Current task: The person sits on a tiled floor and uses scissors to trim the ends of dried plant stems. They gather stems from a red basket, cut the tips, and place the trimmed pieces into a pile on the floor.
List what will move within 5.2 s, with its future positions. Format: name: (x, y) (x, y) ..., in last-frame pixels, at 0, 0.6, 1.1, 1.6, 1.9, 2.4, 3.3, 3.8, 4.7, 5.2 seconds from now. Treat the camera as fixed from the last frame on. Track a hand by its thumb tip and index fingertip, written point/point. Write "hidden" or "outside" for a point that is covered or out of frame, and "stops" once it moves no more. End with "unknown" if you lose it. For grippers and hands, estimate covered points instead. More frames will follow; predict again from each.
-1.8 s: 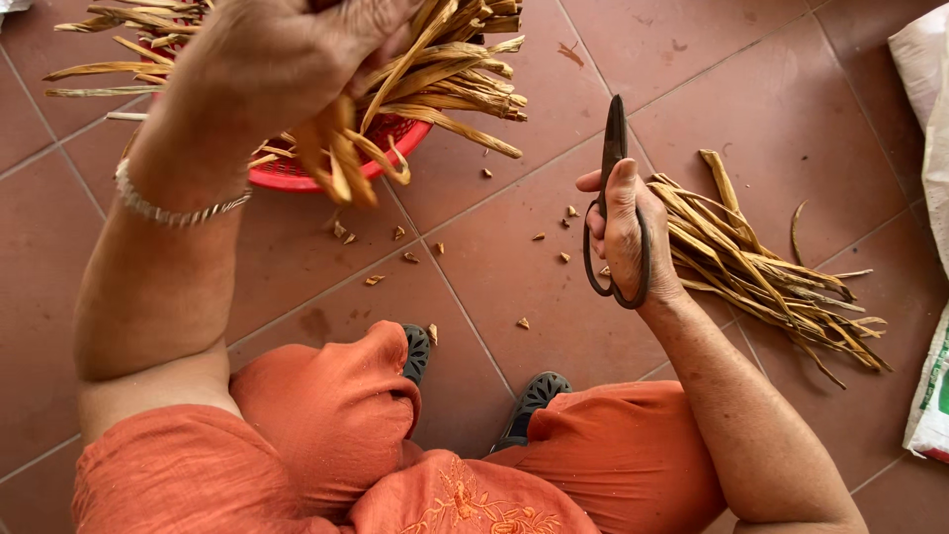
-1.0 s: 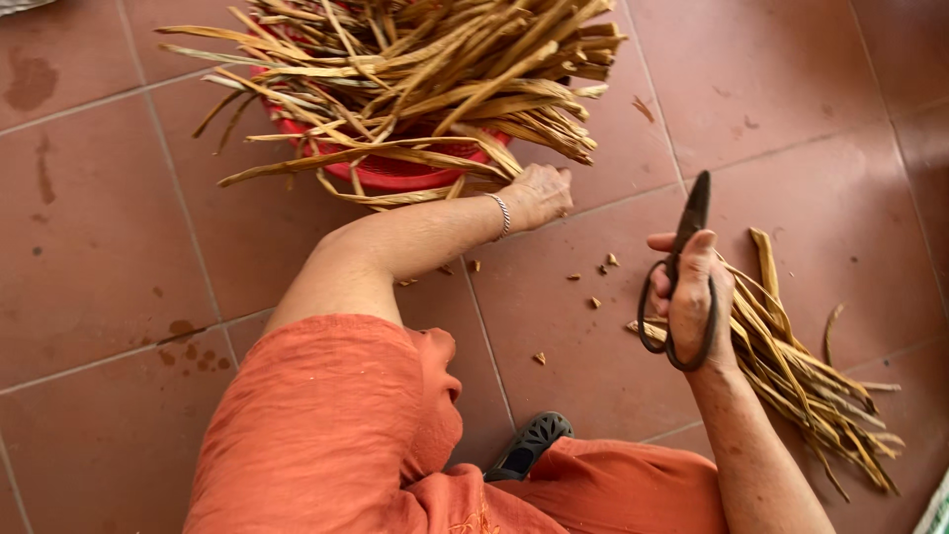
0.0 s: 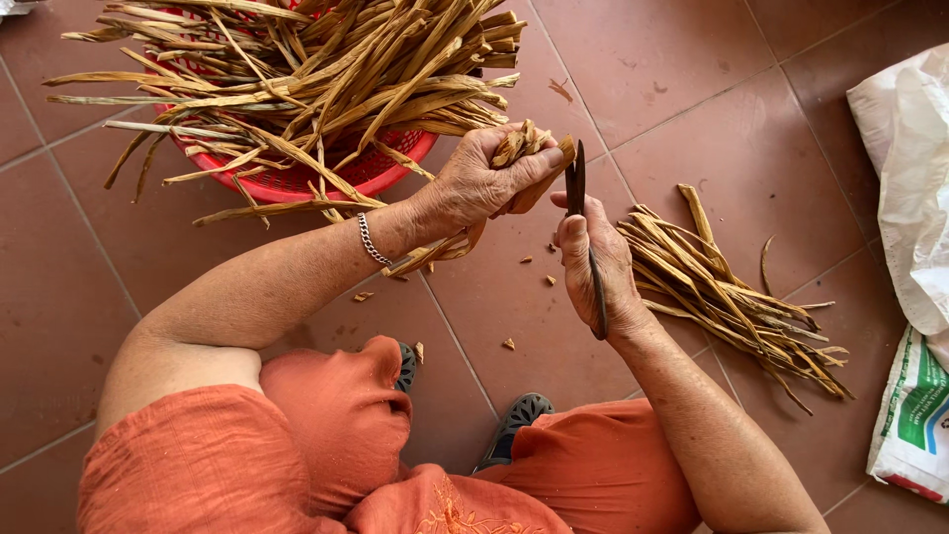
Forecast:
black metal scissors: (581, 230) (580, 228) (603, 218) (602, 222) (598, 227) (574, 231) (571, 237) (593, 234) (591, 240) (573, 238)
thick bunch of dried stems: (445, 223) (462, 239) (376, 180) (309, 147) (292, 139) (400, 195) (471, 245) (406, 223) (306, 128) (443, 221)
left hand: (555, 155)/(552, 170) (552, 170)/(547, 185) (451, 88)/(455, 110) unknown
right hand: (571, 216)/(558, 196) (578, 223)/(560, 218) (618, 202)/(577, 207) (611, 201)/(575, 209) (605, 203)/(572, 216) (571, 209)/(549, 218) (552, 221)/(559, 202) (584, 212)/(572, 221) (583, 215)/(569, 231) (565, 217)/(553, 213)

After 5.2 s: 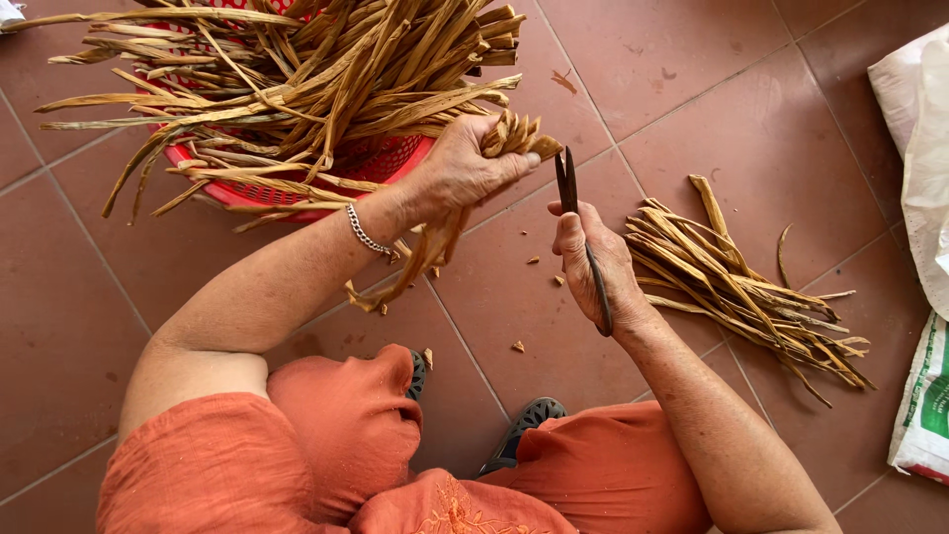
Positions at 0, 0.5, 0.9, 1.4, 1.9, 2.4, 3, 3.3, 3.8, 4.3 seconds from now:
black metal scissors: (577, 234) (576, 236) (576, 237) (577, 231) (594, 223) (606, 235) (590, 235) (571, 230) (565, 227) (565, 223)
thick bunch of dried stems: (445, 223) (469, 235) (477, 236) (471, 240) (286, 165) (327, 129) (439, 187) (455, 208) (465, 217) (464, 223)
left hand: (533, 159)/(524, 162) (547, 167)/(537, 180) (549, 165)/(539, 176) (540, 185)/(536, 191) (345, 14)/(330, 62) (494, 109)/(492, 93) (540, 148)/(534, 142) (545, 161)/(532, 161) (545, 160)/(536, 166) (544, 169)/(533, 179)
right hand: (568, 214)/(556, 208) (560, 218)/(554, 207) (563, 222)/(557, 225) (575, 219)/(556, 220) (602, 202)/(570, 213) (611, 212)/(579, 225) (588, 215)/(568, 222) (561, 210)/(548, 208) stops

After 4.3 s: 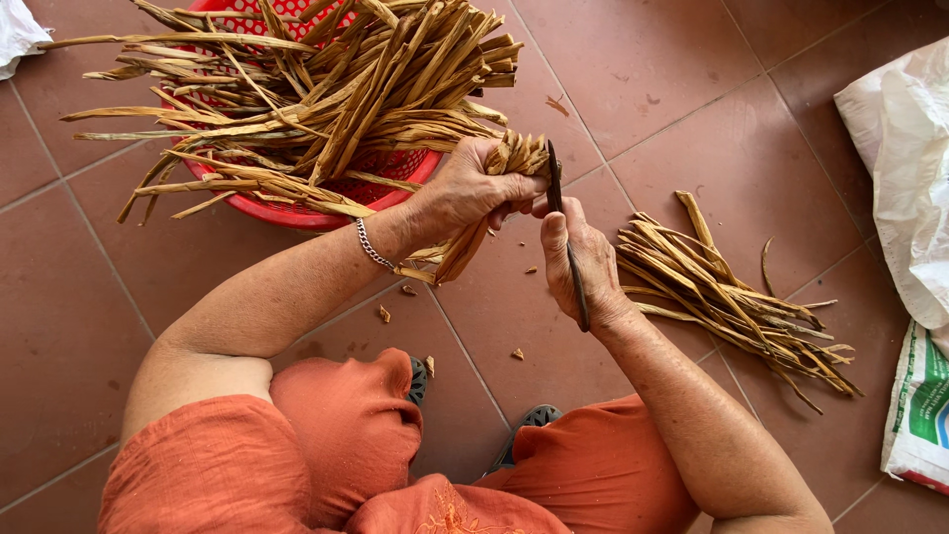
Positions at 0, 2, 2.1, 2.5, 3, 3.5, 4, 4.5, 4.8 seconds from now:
black metal scissors: (562, 230) (503, 417) (503, 426) (514, 442) (512, 423) (538, 400) (551, 343) (579, 268) (601, 250)
thick bunch of dried stems: (467, 230) hidden hidden (728, 321) (721, 313) (717, 296) stops
right hand: (555, 214)/(544, 212) (487, 460)/(499, 424) (489, 475)/(497, 441) (500, 494)/(495, 463) (500, 474)/(509, 445) (525, 433)/(534, 394) (528, 359)/(554, 333) (576, 248)/(546, 256) (605, 228)/(573, 230)

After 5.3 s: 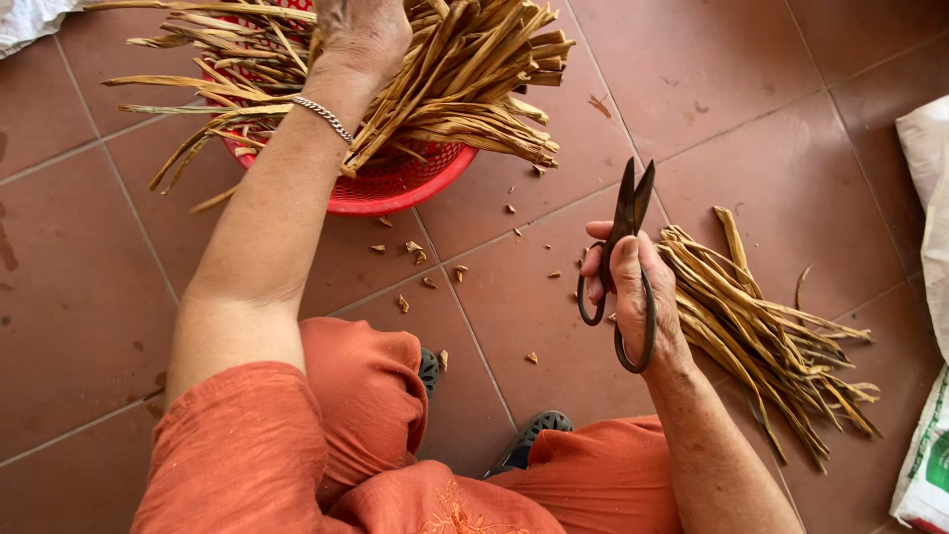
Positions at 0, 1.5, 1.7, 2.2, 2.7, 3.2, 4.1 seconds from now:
black metal scissors: (623, 260) (616, 252) (616, 254) (642, 241) (613, 251) (600, 254) (593, 258)
small bunch of dried stems: (344, 59) (550, 198) (553, 204) (507, 188) (412, 53) (403, 77) (396, 81)
left hand: (392, 8)/(396, 12) (615, 181)/(610, 190) (617, 181)/(615, 194) (575, 141)/(568, 156) (446, 25)/(439, 23) (441, 28)/(440, 18) (433, 44)/(419, 35)
right hand: (628, 240)/(594, 233) (630, 233)/(590, 226) (630, 237)/(586, 235) (670, 220)/(609, 228) (626, 223)/(584, 236) (604, 227)/(571, 239) (592, 233)/(563, 242)

